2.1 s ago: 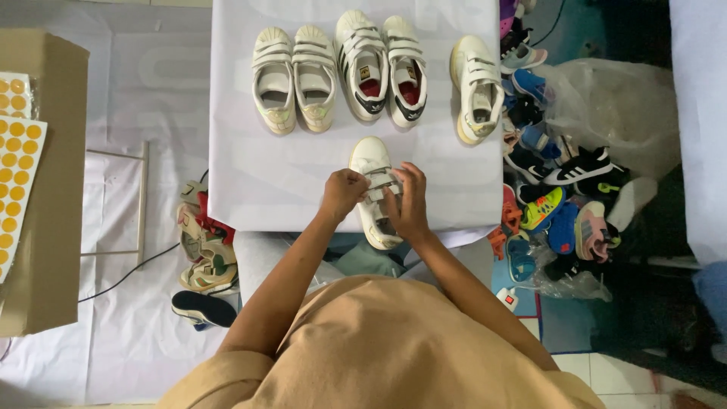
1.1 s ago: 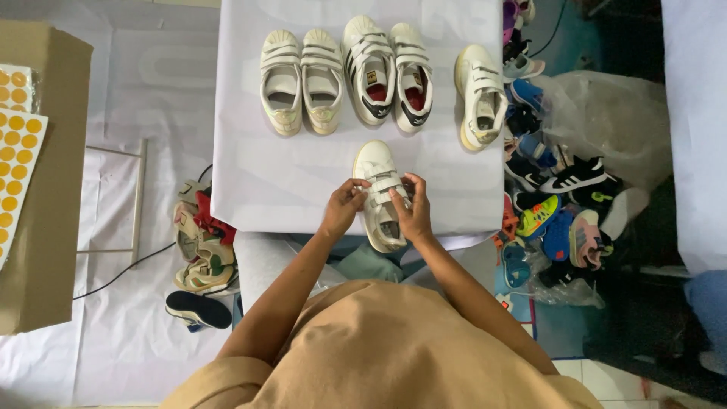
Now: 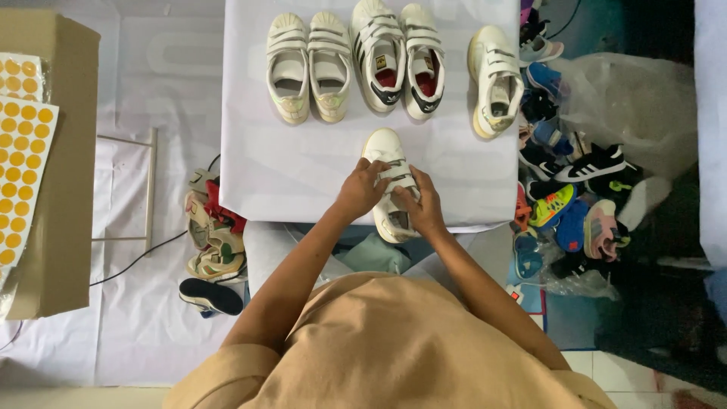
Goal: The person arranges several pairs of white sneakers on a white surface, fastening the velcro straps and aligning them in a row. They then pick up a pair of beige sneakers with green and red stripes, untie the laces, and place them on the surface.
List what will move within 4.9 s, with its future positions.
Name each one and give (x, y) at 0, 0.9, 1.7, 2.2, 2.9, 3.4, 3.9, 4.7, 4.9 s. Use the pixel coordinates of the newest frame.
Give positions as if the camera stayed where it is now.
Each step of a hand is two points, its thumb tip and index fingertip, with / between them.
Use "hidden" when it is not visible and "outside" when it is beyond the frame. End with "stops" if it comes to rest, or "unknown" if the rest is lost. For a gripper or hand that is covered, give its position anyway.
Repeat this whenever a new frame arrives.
white velcro sneaker with cream sole: (391, 183) (386, 182) (386, 183) (386, 183) (361, 169) stops
left hand: (388, 182)/(387, 168) (363, 162)/(360, 184) (401, 186)/(395, 187) (382, 201)/(383, 173) (348, 173)/(344, 190) (364, 175)/(358, 187) (365, 178)/(365, 179) (356, 191)/(338, 170) (358, 182)/(341, 162)
right hand: (396, 188)/(409, 169) (421, 177)/(416, 170) (419, 173)/(418, 185) (418, 185)/(439, 191) (419, 169)/(412, 173) (411, 175)/(409, 184) (408, 174)/(407, 179) (400, 180)/(398, 156) (397, 182)/(397, 158)

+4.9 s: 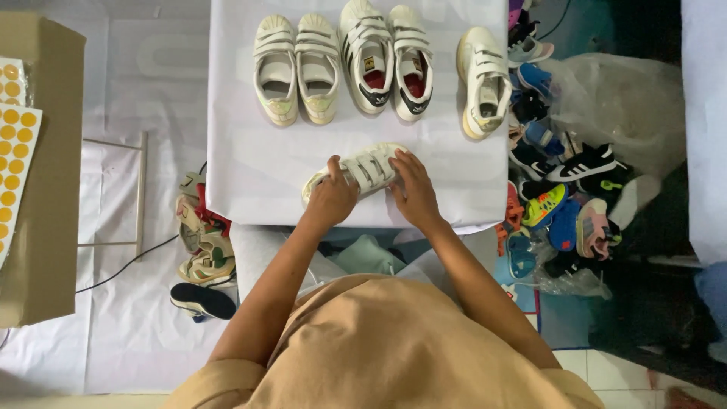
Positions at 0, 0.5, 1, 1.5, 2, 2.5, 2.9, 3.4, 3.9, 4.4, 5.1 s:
left hand: (352, 183)/(335, 163) (347, 190)/(342, 185) (339, 183)/(334, 173) (336, 180)/(327, 178) (339, 180)/(330, 178) (333, 181)/(325, 183) (335, 180)/(330, 178) (334, 168)/(334, 167) (341, 182)/(342, 177) (343, 170)/(349, 178) (358, 179)/(353, 188)

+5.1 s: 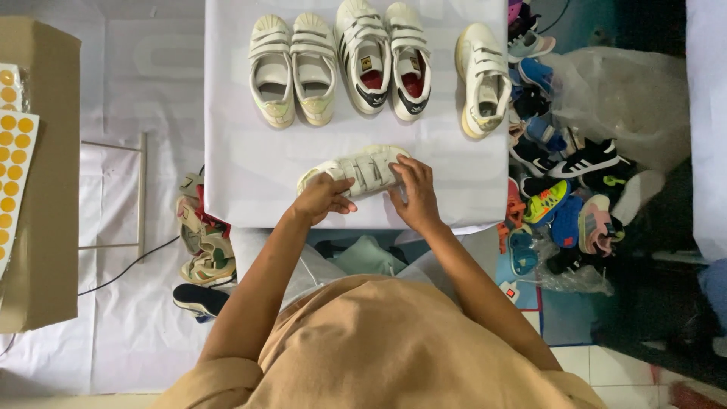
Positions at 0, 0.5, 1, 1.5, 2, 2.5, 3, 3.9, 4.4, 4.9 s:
white velcro sneaker with cream sole: (357, 173) (378, 176) (382, 175) (379, 173) (365, 187) stops
left hand: (355, 181)/(350, 189) (372, 201)/(366, 210) (369, 201)/(365, 208) (374, 194)/(381, 199) (372, 195)/(361, 208) (370, 189)/(355, 203) (371, 188)/(352, 200) stops
right hand: (391, 191)/(390, 166) (411, 184)/(414, 145) (417, 162)/(441, 139) (419, 158)/(420, 142) (397, 179)/(386, 169) (398, 177)/(390, 173) (401, 174)/(397, 171) (402, 179)/(402, 177) (396, 174)/(397, 168) (399, 176)/(397, 171)

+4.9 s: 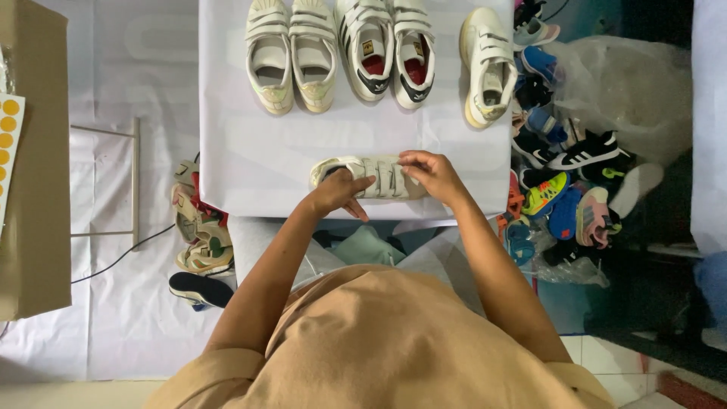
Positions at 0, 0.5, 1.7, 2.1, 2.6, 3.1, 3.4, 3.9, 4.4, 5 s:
right hand: (403, 170)/(401, 165) (403, 171)/(405, 169) (399, 158)/(401, 158) (398, 158)/(400, 157) (407, 147)/(397, 152) (384, 163)/(382, 159) (385, 161)/(385, 163) (391, 163)/(387, 153) (389, 169)/(389, 167) (389, 165)/(389, 163)

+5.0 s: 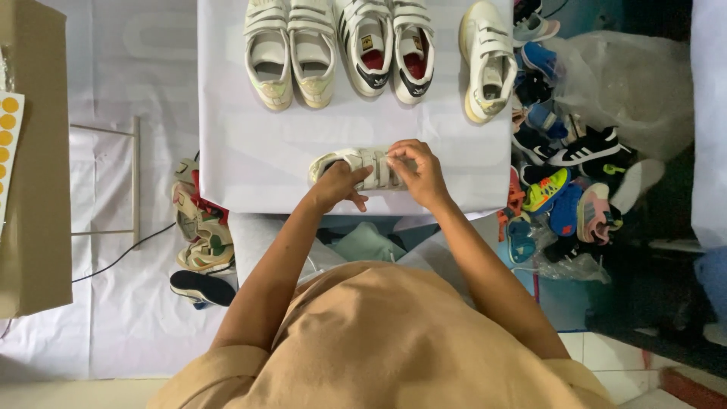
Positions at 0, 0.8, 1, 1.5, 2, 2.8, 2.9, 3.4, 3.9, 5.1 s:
left hand: (370, 169)/(358, 180) (368, 170)/(358, 179) (371, 171)/(359, 182) (363, 159)/(359, 169) (355, 149)/(353, 162) (364, 156)/(358, 169) (373, 170)/(363, 179) (367, 173)/(359, 182) (363, 169)/(356, 180) (368, 180)/(361, 182)
right hand: (388, 162)/(388, 160) (382, 159)/(381, 154) (388, 150)/(383, 152) (373, 157)/(371, 155) (379, 199)/(380, 198) (371, 160)/(372, 157) (370, 160)/(372, 156) (378, 183)/(375, 179) (370, 214)/(361, 188) (383, 174)/(377, 166)

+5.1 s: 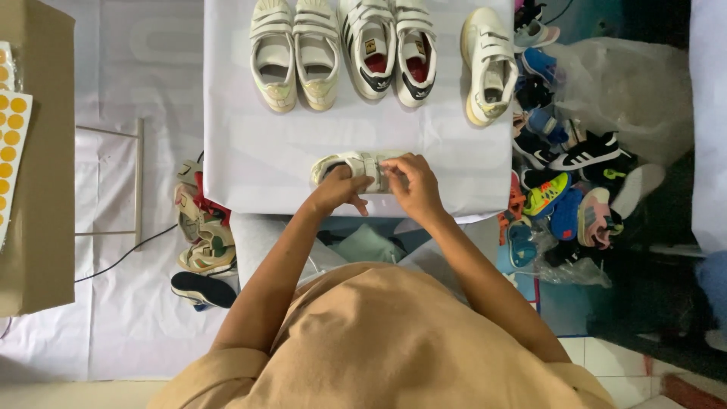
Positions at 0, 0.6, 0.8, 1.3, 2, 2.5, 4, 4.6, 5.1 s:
white velcro sneaker with cream sole: (368, 173) (367, 177) (370, 176) (377, 166) (383, 162) (386, 164) (398, 171) (400, 172) (398, 177)
white shell-toe sneaker with iridescent heel: (273, 56) (273, 56) (273, 56) (273, 56) (273, 56) (273, 56) (279, 57) (229, 51) (217, 66)
white shell-toe sneaker with iridescent heel: (317, 53) (317, 53) (317, 53) (317, 53) (317, 53) (317, 53) (330, 62) (290, 59) (287, 72)
left hand: (371, 180)/(364, 182) (365, 180)/(361, 192) (360, 172)/(360, 181) (354, 169)/(361, 169) (386, 192)/(379, 179) (385, 195)/(385, 171) (326, 115)/(328, 96) (269, 108)/(276, 92) (264, 135)/(255, 91)
right hand: (386, 174)/(380, 166) (395, 181)/(398, 160) (396, 189)/(412, 157) (383, 197)/(418, 133) (380, 202)/(386, 178) (399, 192)/(407, 179) (404, 192)/(412, 193) (408, 194)/(413, 195) (412, 214)/(418, 197)

